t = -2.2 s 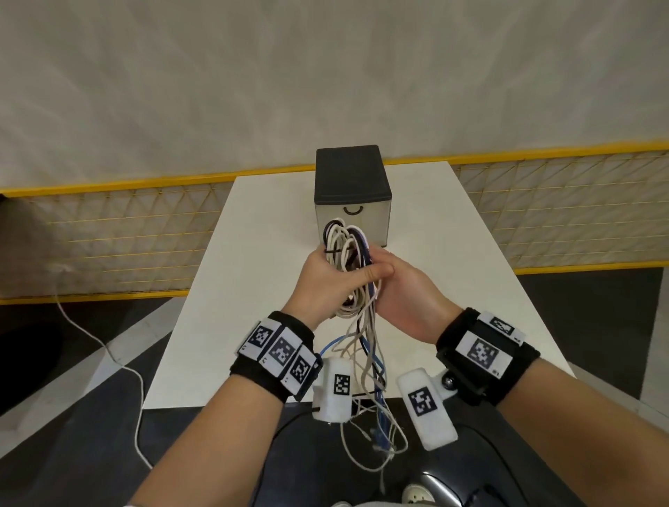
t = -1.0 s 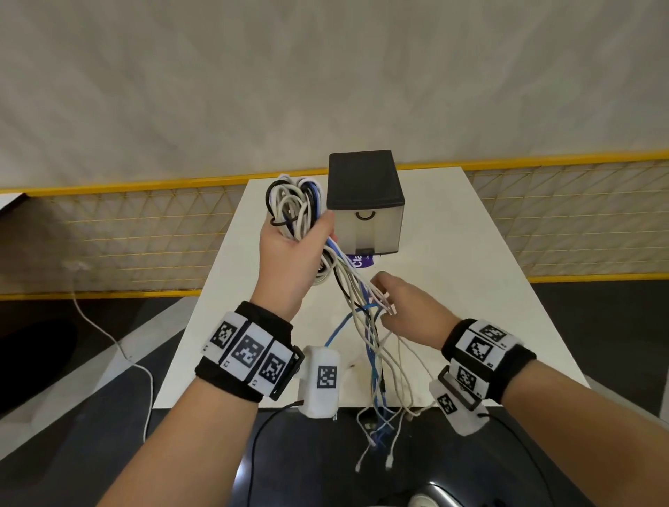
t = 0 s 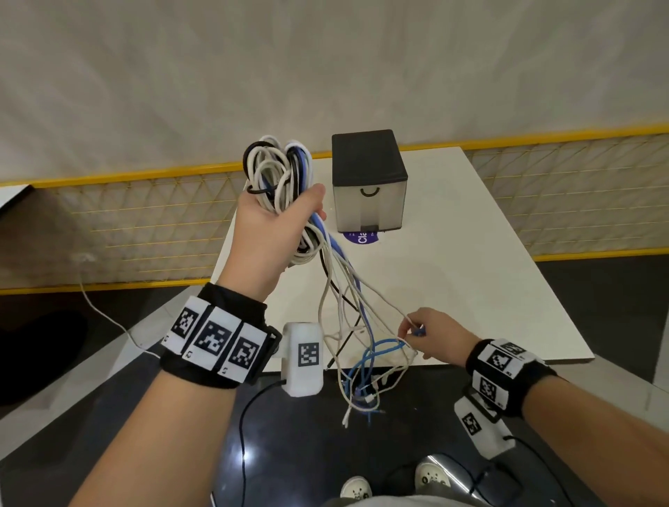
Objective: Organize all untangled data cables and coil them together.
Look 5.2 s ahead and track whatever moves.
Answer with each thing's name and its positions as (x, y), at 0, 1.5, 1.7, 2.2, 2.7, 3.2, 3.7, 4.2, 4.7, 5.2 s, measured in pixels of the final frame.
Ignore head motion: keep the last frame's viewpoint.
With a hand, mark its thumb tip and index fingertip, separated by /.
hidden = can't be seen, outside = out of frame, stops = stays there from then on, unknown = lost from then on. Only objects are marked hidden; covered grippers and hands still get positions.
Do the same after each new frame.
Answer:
bundle of white, blue and black data cables: (285, 199) (269, 204) (282, 209) (284, 206) (296, 219) (313, 204) (250, 193) (288, 219) (294, 200) (327, 209)
left hand: (312, 185)/(301, 190) (289, 202)/(283, 182) (301, 210)/(294, 188) (302, 209)/(295, 191) (326, 213)/(319, 214) (349, 199)/(340, 186) (281, 177)/(271, 178) (312, 215)/(311, 225) (327, 186)/(311, 180) (354, 201)/(347, 196)
right hand: (404, 337)/(403, 340) (403, 294)/(398, 305) (372, 272)/(386, 275) (376, 339)/(398, 358) (362, 209)/(373, 225) (349, 190)/(361, 208) (414, 235)/(415, 252) (407, 209)/(383, 183) (366, 233)/(343, 228) (369, 243)/(367, 230)

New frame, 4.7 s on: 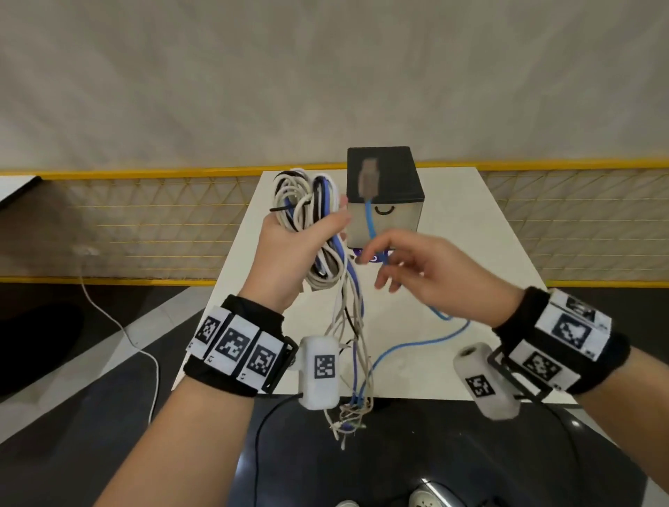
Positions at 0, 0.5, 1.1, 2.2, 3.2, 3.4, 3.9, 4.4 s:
bundle of white, blue and black data cables: (314, 225) (348, 236) (328, 213) (372, 264) (352, 245) (337, 242) (298, 199) (239, 182)
left hand: (351, 214)/(332, 203) (378, 230)/(370, 224) (353, 196)/(347, 198) (399, 289)/(370, 245) (396, 242)/(359, 223) (362, 230)/(350, 228) (335, 187)/(318, 183) (281, 168)/(252, 159)
right hand: (389, 265)/(365, 259) (391, 276)/(391, 263) (360, 292)/(346, 271) (401, 277)/(389, 234) (374, 276)/(368, 280) (370, 285)/(354, 254) (385, 327)/(392, 294) (386, 289)/(379, 303)

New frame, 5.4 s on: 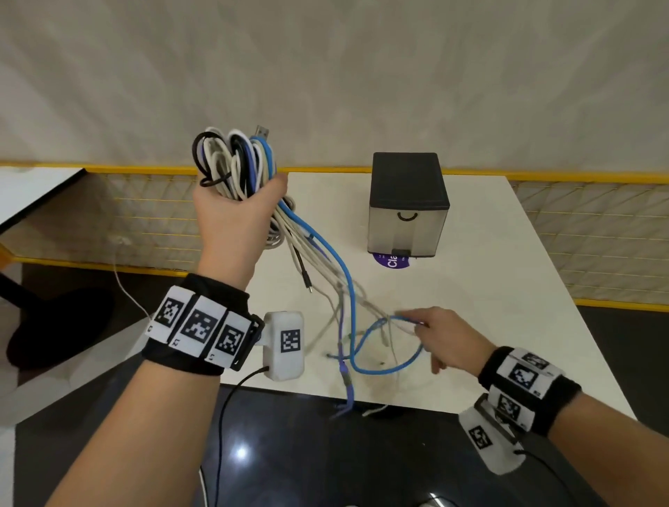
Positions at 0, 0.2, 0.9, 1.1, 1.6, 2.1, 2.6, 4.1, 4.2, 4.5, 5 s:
bundle of white, blue and black data cables: (246, 186) (223, 171) (280, 194) (255, 206) (344, 270) (368, 267) (364, 249) (350, 232) (357, 244) (370, 274) (382, 267)
left hand: (286, 174)/(256, 166) (266, 162)/(225, 153) (316, 190)/(308, 185) (290, 213)/(281, 199) (360, 275)/(350, 246) (402, 283)/(376, 240) (382, 246)/(360, 216) (370, 224)/(334, 205) (376, 243)/(349, 217) (387, 271)/(370, 251) (404, 270)/(386, 243)
right hand: (418, 329)/(390, 321) (444, 357)/(433, 360) (336, 308)/(325, 302) (375, 304)/(379, 308) (364, 269)/(375, 273) (380, 256)/(367, 259) (404, 248)/(393, 224) (398, 247)/(368, 266) (397, 254)/(380, 258) (402, 249)/(386, 249) (430, 235)/(379, 240)

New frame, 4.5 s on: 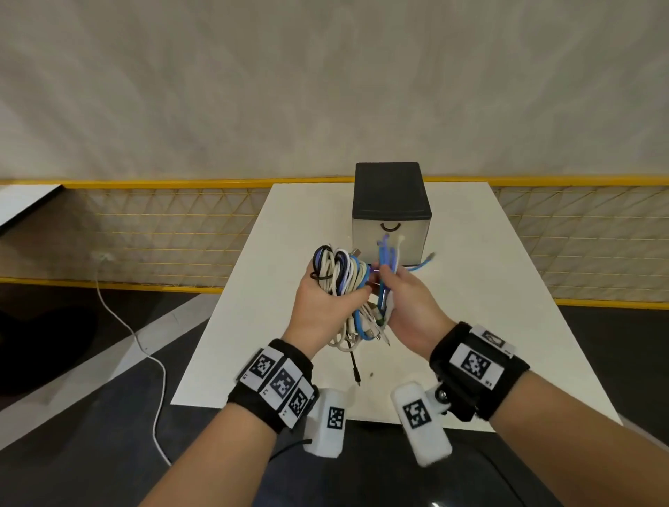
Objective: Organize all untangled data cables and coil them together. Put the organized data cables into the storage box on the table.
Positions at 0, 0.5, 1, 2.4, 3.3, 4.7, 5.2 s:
bundle of white, blue and black data cables: (350, 291) (361, 284) (368, 267) (352, 277) (344, 285) (386, 285) (403, 273)
left hand: (367, 287)/(350, 267) (384, 286)/(366, 258) (398, 270)/(373, 225) (382, 279)/(314, 221) (364, 280)/(341, 247) (412, 298)/(383, 240) (431, 277)/(397, 236)
right hand: (382, 264)/(366, 265) (407, 251)/(357, 257) (408, 236)/(360, 240) (374, 259)/(344, 265) (364, 279)/(347, 297) (407, 274)/(435, 223) (421, 271)/(428, 208)

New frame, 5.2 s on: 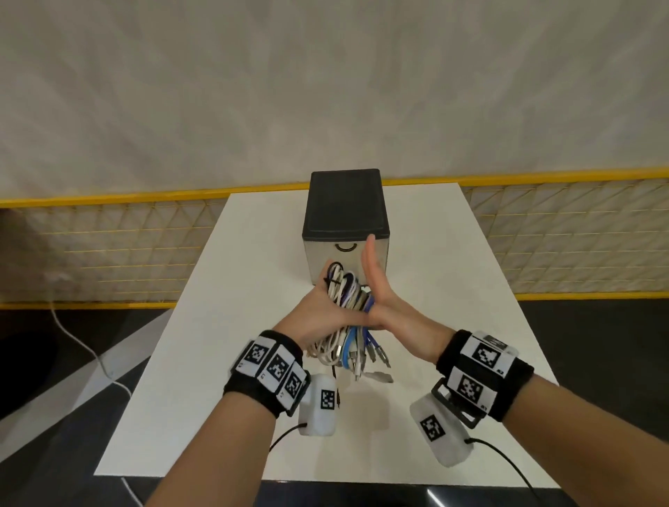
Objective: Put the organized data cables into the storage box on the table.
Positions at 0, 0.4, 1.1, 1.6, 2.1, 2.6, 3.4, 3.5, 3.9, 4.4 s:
bundle of white, blue and black data cables: (347, 316) (331, 296) (289, 249) (263, 225) (315, 223) (349, 284) (348, 288) (348, 271) (341, 262) hidden
translucent storage box drawer with black handle: (346, 259) (346, 259) (350, 260) (343, 280) (348, 296) (355, 300) (347, 297) (348, 287) (345, 279) (341, 257)
left hand: (378, 321)/(346, 266) (353, 300)/(328, 259) (304, 240)/(281, 230) (280, 213)/(268, 208) (331, 219)/(314, 201) (374, 280)/(338, 255) (371, 293)/(371, 303) (361, 289)/(360, 291) (334, 281)/(331, 231) (315, 237)/(325, 219)
right hand: (364, 317)/(371, 241) (333, 302)/(339, 231) (348, 278)/(340, 251) (353, 294)/(346, 290) (360, 320)/(350, 319) (344, 303)/(354, 280) (361, 324)/(364, 325) (361, 303)/(363, 307) (347, 283)/(347, 231) (357, 248)/(344, 231)

